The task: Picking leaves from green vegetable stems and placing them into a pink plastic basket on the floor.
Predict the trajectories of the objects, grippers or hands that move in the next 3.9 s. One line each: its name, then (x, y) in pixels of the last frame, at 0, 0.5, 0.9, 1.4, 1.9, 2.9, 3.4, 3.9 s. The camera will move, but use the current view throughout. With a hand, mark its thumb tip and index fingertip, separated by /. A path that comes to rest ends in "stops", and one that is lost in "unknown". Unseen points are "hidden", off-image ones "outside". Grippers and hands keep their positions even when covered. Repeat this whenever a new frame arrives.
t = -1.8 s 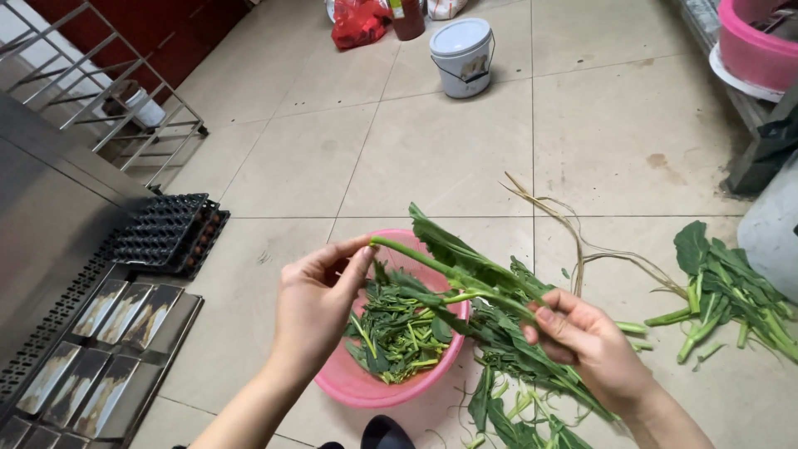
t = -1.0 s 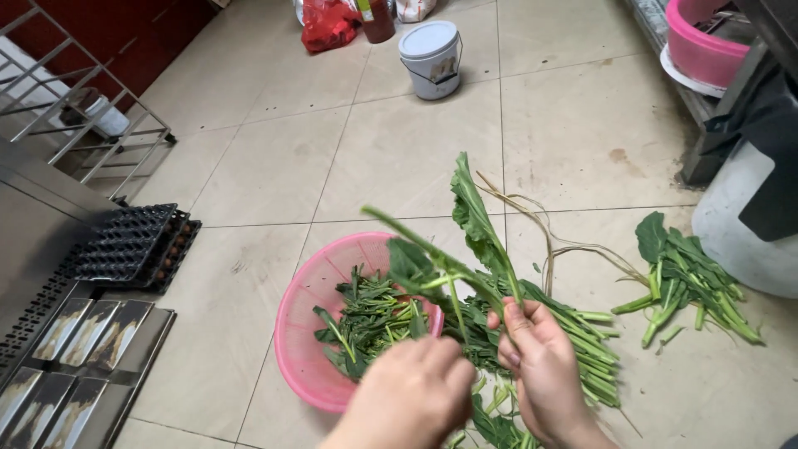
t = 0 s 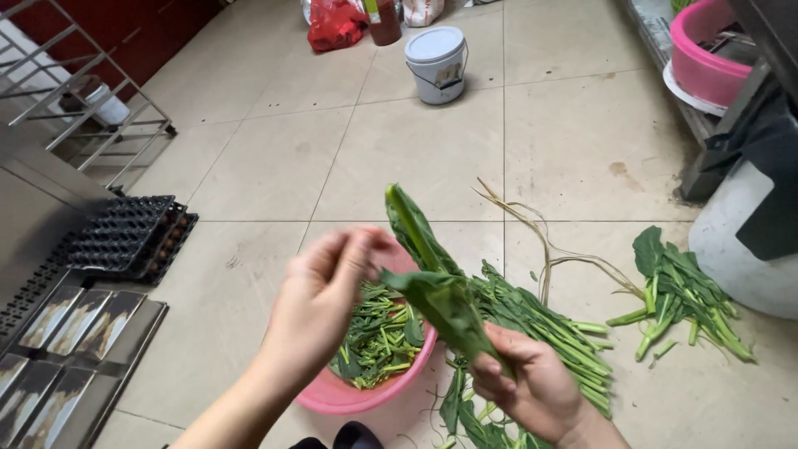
leafy green vegetable stem: (443, 284) (401, 301) (419, 299) (420, 299) (426, 308) (407, 280) (434, 313) (444, 315)
left hand: (374, 242)/(395, 246) (409, 302)/(407, 308) (391, 328)/(402, 322) (392, 326)/(407, 310) (411, 337)/(423, 320) (407, 303)/(415, 292) (407, 327)/(434, 303) (434, 337)/(451, 308)
right hand: (489, 335)/(471, 336) (477, 326)/(464, 312) (485, 323)/(469, 315) (490, 320)/(476, 320) (489, 329)/(482, 326) (489, 340)/(476, 331) (484, 338)/(473, 339) (494, 334)/(491, 338)

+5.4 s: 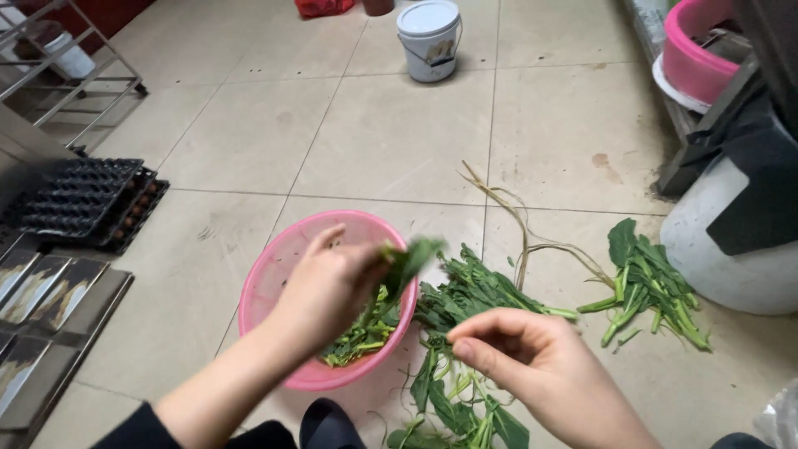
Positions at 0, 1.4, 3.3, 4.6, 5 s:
leafy green vegetable stem: (401, 266) (453, 343) (347, 262) (415, 279) (418, 272)
left hand: (380, 265)/(393, 263) (448, 319)/(452, 319) (316, 203)/(332, 214) (349, 269)/(356, 280) (369, 268)/(380, 277)
right hand: (458, 351)/(449, 347) (462, 317)/(455, 318) unknown

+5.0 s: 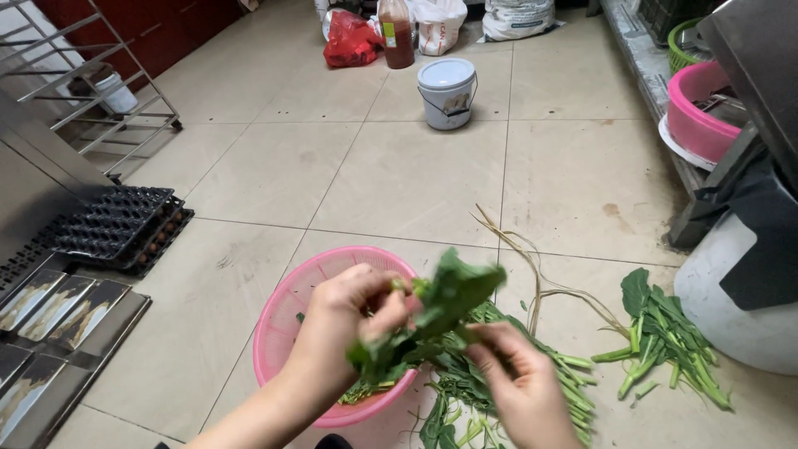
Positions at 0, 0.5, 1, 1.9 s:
leafy green vegetable stem: (443, 306) (474, 286) (481, 289) (467, 287)
left hand: (400, 299)/(409, 308) (355, 268)/(349, 231) (425, 297)/(444, 283) (412, 302)/(421, 286)
right hand: (470, 349)/(463, 338) (490, 345)/(469, 330) (495, 347)/(454, 354) (499, 347)/(451, 333)

